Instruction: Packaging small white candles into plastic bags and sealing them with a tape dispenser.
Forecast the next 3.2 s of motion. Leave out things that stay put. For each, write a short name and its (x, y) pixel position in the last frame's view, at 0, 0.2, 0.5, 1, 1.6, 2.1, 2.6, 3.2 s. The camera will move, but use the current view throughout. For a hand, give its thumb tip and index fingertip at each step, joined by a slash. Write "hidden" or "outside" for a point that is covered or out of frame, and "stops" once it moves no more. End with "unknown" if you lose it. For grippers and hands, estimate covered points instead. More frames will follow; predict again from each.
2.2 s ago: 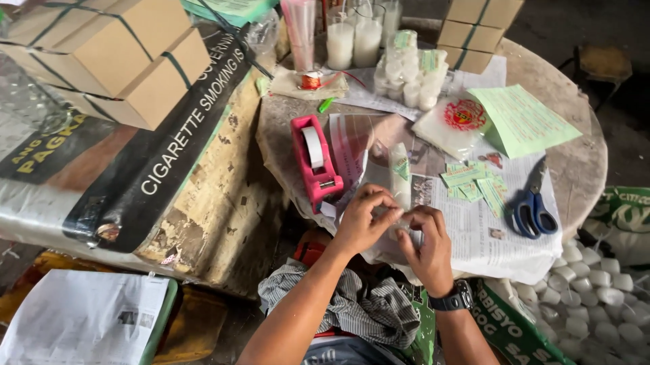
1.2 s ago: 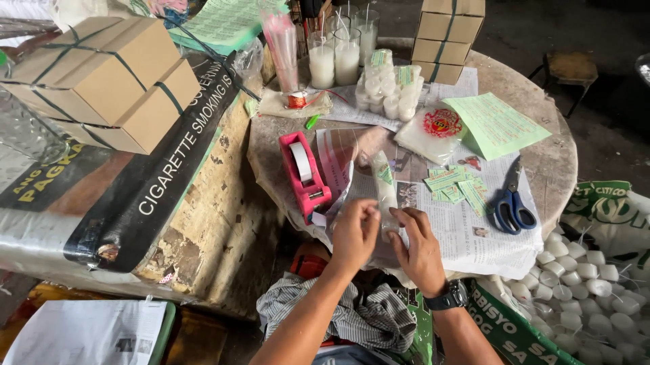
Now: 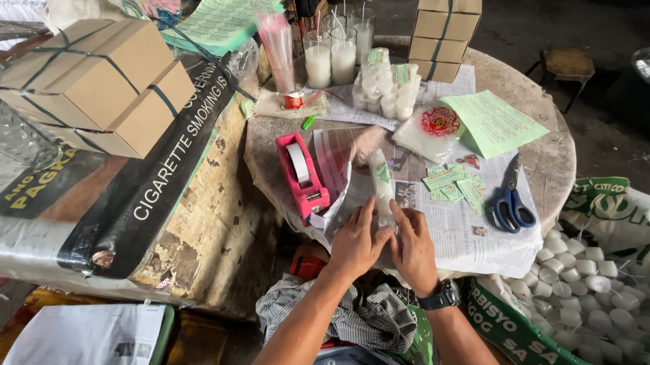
labelled plastic pack of white candles: (383, 189) (383, 188) (383, 188) (383, 201) (400, 255) (396, 255) (387, 269) (440, 306)
left hand: (393, 233)/(377, 200) (398, 249)/(379, 214) (400, 247)/(378, 213) (362, 216)/(358, 196) (361, 296)/(361, 273) (357, 289)/(347, 263) (337, 280)/(326, 244) (407, 349)/(404, 323)
right hand: (390, 233)/(393, 204) (388, 231)/(396, 203) (387, 232)/(398, 203) (425, 226)/(419, 205) (437, 240)/(430, 213) (452, 251)/(452, 216) (462, 263)/(448, 227) (504, 243)/(479, 238)

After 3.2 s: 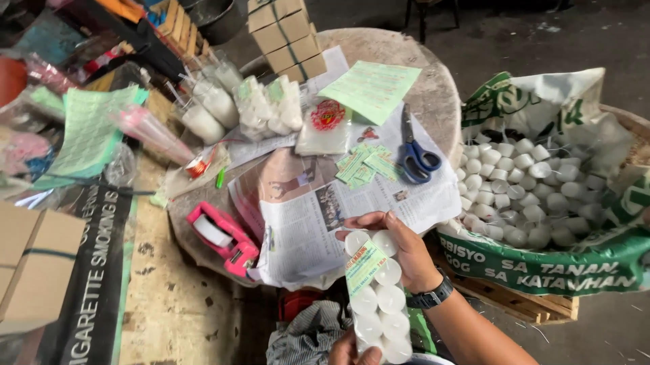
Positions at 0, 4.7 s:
labelled plastic pack of white candles: (376, 296) (274, 97)
left hand: (374, 348)/(372, 319) (230, 315)/(223, 295)
right hand: (386, 216)/(364, 224) outside

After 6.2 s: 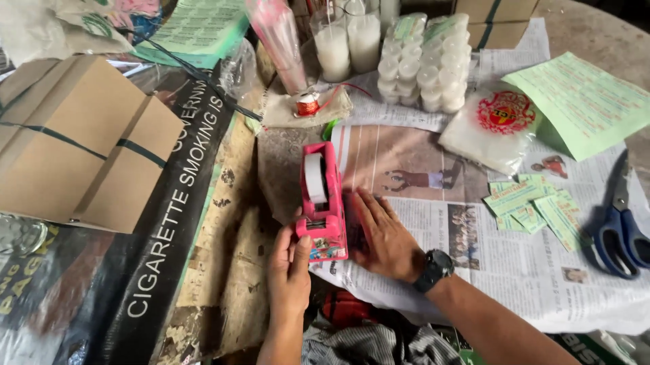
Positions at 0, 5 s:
pink tape dispenser: (321, 201) (330, 189)
left hand: (304, 240)/(302, 215) (440, 293)/(433, 268)

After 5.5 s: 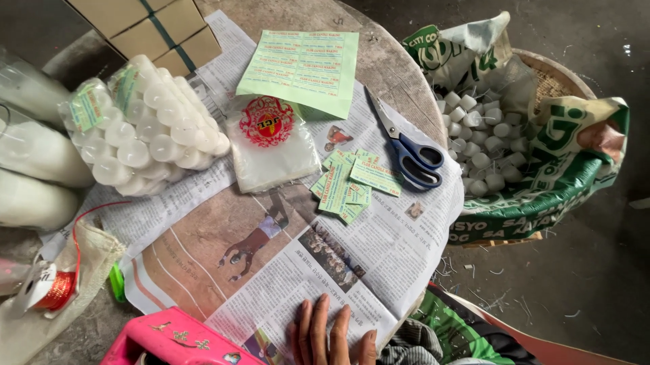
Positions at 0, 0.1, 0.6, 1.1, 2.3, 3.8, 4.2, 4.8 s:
blue-handled scissors: (405, 148) (405, 148) (405, 148) (405, 148) (428, 130) outside outside (558, 332)
small white candle: hidden hidden hidden hidden hidden (569, 172) (593, 272) (596, 286)
left hand: (371, 330)/(347, 312) (370, 327)/(347, 308) (368, 333)/(348, 308) (376, 328)/(351, 309) (453, 136)/(423, 112) outside outside/(539, 354) outside/(540, 322)

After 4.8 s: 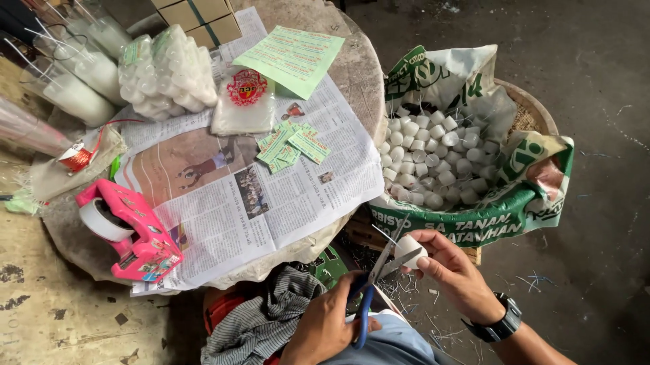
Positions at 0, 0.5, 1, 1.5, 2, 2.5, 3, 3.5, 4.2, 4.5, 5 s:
small white candle: (410, 252) (406, 258) (403, 254) (401, 251) (404, 254) (406, 251) (407, 252) (402, 246) (394, 254) stops
left hand: (383, 325)/(366, 274) (386, 324)/(371, 284) (375, 308)/(364, 286) (375, 312)/(361, 276) (372, 313)/(362, 290) (372, 318)/(366, 293) (373, 321)/(364, 295) (371, 321)/(360, 302) (357, 314)/(350, 289) (360, 315)/(352, 301) (353, 312)/(348, 289)
right hand: (421, 259)/(408, 241) (415, 256)/(407, 255) (413, 256)/(400, 246) (407, 262)/(402, 237) (400, 267)/(406, 247) (403, 266)/(412, 251) (407, 263)/(408, 253) (403, 262)/(408, 243) (401, 269)/(400, 246) stops

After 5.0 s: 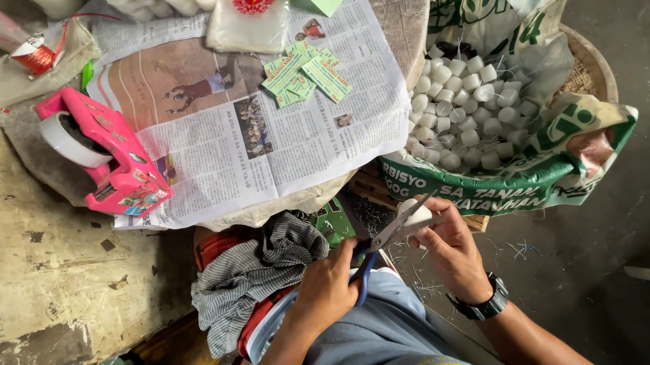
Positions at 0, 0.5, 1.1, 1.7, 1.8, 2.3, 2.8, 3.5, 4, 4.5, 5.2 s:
blue-handled scissors: (374, 246) (375, 248) (321, 125) (297, 135) stops
small white candle: (414, 215) (419, 213) (392, 229) (289, 277) (253, 289) hidden hidden hidden hidden hidden (225, 262)
grey striped cloth: (256, 276) (256, 276) (256, 276) (256, 276) (241, 278) (223, 294) (223, 284) (243, 267) (242, 260) (231, 264) (224, 285)
left hand: (359, 269)/(358, 246) (365, 269)/(359, 250) (319, 141)/(323, 149) (199, 297)/(186, 291) (209, 319)/(178, 310) (219, 321)/(215, 314) (248, 280)/(235, 271) (258, 267)/(245, 254) (248, 244)/(239, 240) (249, 253)/(232, 247) (223, 245)/(227, 237)
right hand: (422, 230)/(422, 208) (435, 216)/(417, 201) (404, 231)/(392, 219) (294, 278)/(286, 264) (261, 291)/(250, 278) (275, 297)/(257, 275) (286, 265)/(279, 223) (271, 245)/(285, 230) (263, 243)/(263, 231) (258, 233)/(268, 232) (237, 278)/(229, 248)

